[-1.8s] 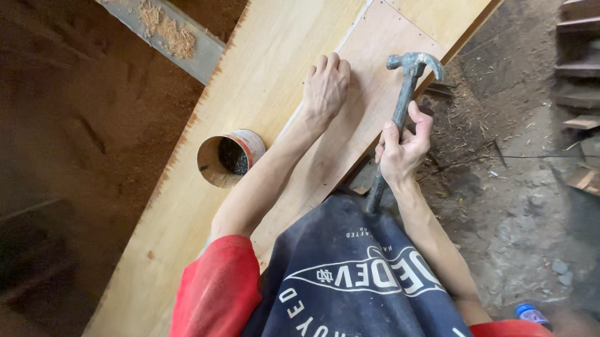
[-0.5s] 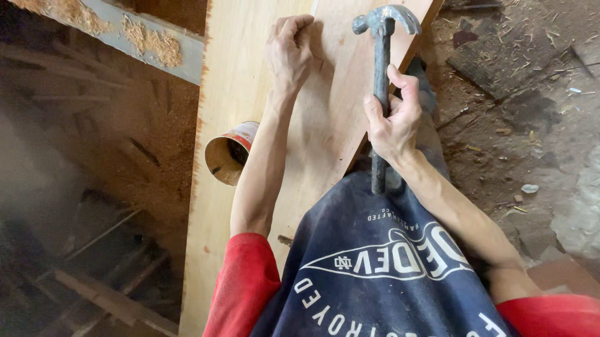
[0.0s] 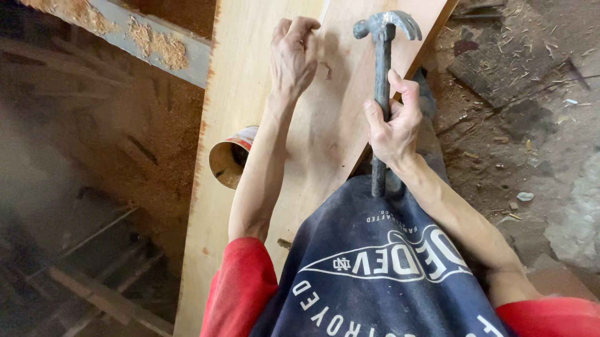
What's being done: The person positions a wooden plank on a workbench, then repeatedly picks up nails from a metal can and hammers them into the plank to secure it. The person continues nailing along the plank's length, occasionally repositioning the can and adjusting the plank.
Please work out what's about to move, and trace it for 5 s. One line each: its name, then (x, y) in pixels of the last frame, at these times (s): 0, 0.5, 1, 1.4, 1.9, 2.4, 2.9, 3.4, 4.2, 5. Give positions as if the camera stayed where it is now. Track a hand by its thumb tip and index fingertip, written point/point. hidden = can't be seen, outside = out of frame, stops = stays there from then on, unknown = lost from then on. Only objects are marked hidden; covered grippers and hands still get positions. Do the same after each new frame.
claw hammer: (382, 75) (377, 76) (357, 84) (339, 88) (355, 76) (373, 81) (357, 81) (341, 92) (372, 72) (365, 64)
left hand: (310, 34)/(315, 26) (308, 53)/(310, 45) (313, 53)/(303, 42) (317, 56)/(310, 41) (323, 63)/(309, 37) (307, 66)/(286, 48) (294, 70)/(279, 50) (298, 70)/(279, 48) (306, 58)/(305, 52) (289, 113)/(287, 107)
right hand: (371, 102)/(391, 75) (364, 105)/(385, 77) (346, 113)/(366, 82) (334, 111)/(349, 87) (338, 111)/(358, 84) (340, 110)/(358, 93) (339, 110)/(356, 88) (335, 109)/(348, 87) (369, 102)/(382, 71) (372, 92)/(372, 58)

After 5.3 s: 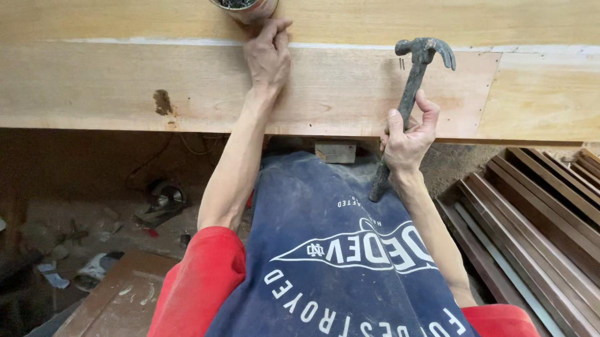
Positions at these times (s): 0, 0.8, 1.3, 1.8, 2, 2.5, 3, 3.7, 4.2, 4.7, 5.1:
claw hammer: (410, 94) (408, 95) (426, 87) (397, 82) (398, 75) (404, 61) (413, 48) (418, 49) (385, 93) (349, 90) (339, 109)
red and white metal can of nails: (246, 7) outside stops
left hand: (287, 31)/(294, 25) (353, 45)/(351, 37) (362, 36)/(362, 31) (363, 41)/(364, 23) (363, 42)/(364, 19) (365, 41)/(357, 12) (367, 38)/(357, 6) (347, 32)/(355, 4) (347, 33)/(351, 5) (360, 77)/(357, 74) (351, 97)/(351, 99)
right hand: (391, 112)/(417, 95) (394, 117)/(416, 100) (412, 101)/(436, 77) (391, 92)/(405, 65) (393, 83)/(404, 57) (398, 68)/(407, 44) (408, 45)/(416, 22) (392, 71)/(404, 45) (377, 106)/(390, 86) (399, 82)/(401, 81) (391, 61)/(397, 57)

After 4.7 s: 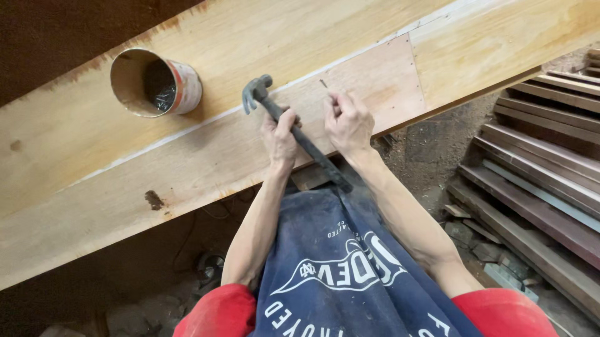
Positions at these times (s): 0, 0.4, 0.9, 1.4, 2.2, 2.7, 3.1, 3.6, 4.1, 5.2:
claw hammer: (289, 125) (295, 143) (299, 138) (239, 189) (152, 297) (87, 251) (38, 298) outside outside outside
red and white metal can of nails: (157, 84) (157, 84) (157, 84) (157, 84) (153, 49) (62, 139) outside outside outside outside
left hand: (291, 112)/(290, 109) (293, 131)/(294, 132) (294, 125)/(295, 127) (238, 164)/(243, 166) (150, 269)/(157, 262) (100, 229)/(111, 224) (38, 272)/(53, 265) (7, 322)/(20, 314) outside outside
right hand: (323, 102)/(327, 99) (314, 84)/(318, 79) (321, 91)/(324, 88) (270, 150)/(266, 145) (175, 77)/(173, 74) (89, 162)/(93, 163) outside outside outside outside

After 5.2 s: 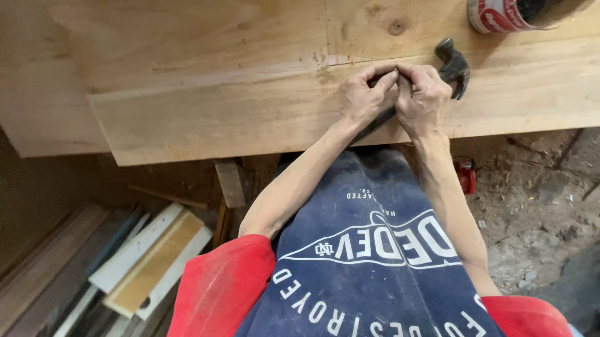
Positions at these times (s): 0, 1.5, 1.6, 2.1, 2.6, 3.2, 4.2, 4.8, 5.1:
claw hammer: (412, 95) (390, 84) (393, 81) (400, 76) (408, 59) (401, 68) (388, 85) (383, 99) (397, 117)
left hand: (394, 72)/(394, 65) (362, 51)/(361, 32) (362, 51)/(361, 31) (360, 51)/(352, 30) (364, 49)/(355, 29) (346, 47)/(342, 21) (344, 41)/(346, 21) (341, 38)/(338, 18) (342, 44)/(341, 24)
right hand: (401, 73)/(400, 65) (391, 92)/(404, 62) (391, 89)/(402, 59) (395, 77)/(405, 47) (397, 64)/(404, 32) (399, 62)/(404, 33) (395, 87)/(402, 61) (378, 103)/(388, 83) (392, 124)/(404, 106)

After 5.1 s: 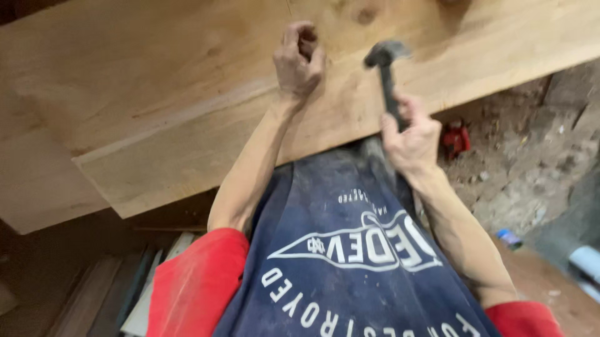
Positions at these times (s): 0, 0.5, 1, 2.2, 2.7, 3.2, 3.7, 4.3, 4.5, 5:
claw hammer: (392, 103) (438, 94) (416, 77) (361, 83) (370, 67) (373, 67) (370, 60) (363, 91) (360, 87) (365, 86)
left hand: (317, 44)/(312, 25) (380, 50)/(379, 40) (309, 50)/(304, 34) (314, 56)/(303, 40) (315, 53)/(295, 40) (313, 55)/(291, 40) (285, 44)/(280, 36) stops
right hand: (388, 112)/(395, 91) (433, 107)/(452, 86) (411, 98)/(424, 72) (352, 92)/(355, 66) (348, 79)/(349, 54) (347, 68)/(347, 41) (346, 66)/(343, 48) (349, 87)/(349, 67) (352, 96)/(354, 82) (339, 105)/(344, 86)

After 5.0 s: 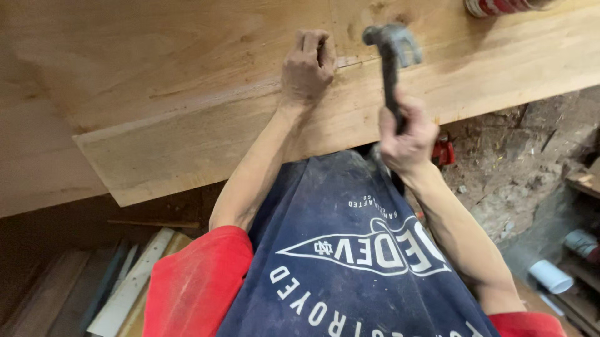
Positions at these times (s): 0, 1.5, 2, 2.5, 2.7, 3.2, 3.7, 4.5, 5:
claw hammer: (392, 94) (491, 82) (491, 82) (491, 82) (491, 82) (491, 82) (472, 92) (476, 61) (495, 34)
left hand: (323, 43)/(323, 36) (452, 80)/(454, 74) (449, 81)/(451, 72) (448, 66)/(444, 51) (446, 66)/(438, 50) (424, 56)/(412, 44) (419, 29)/(417, 23) (416, 36)/(416, 22) (417, 35)/(417, 7)

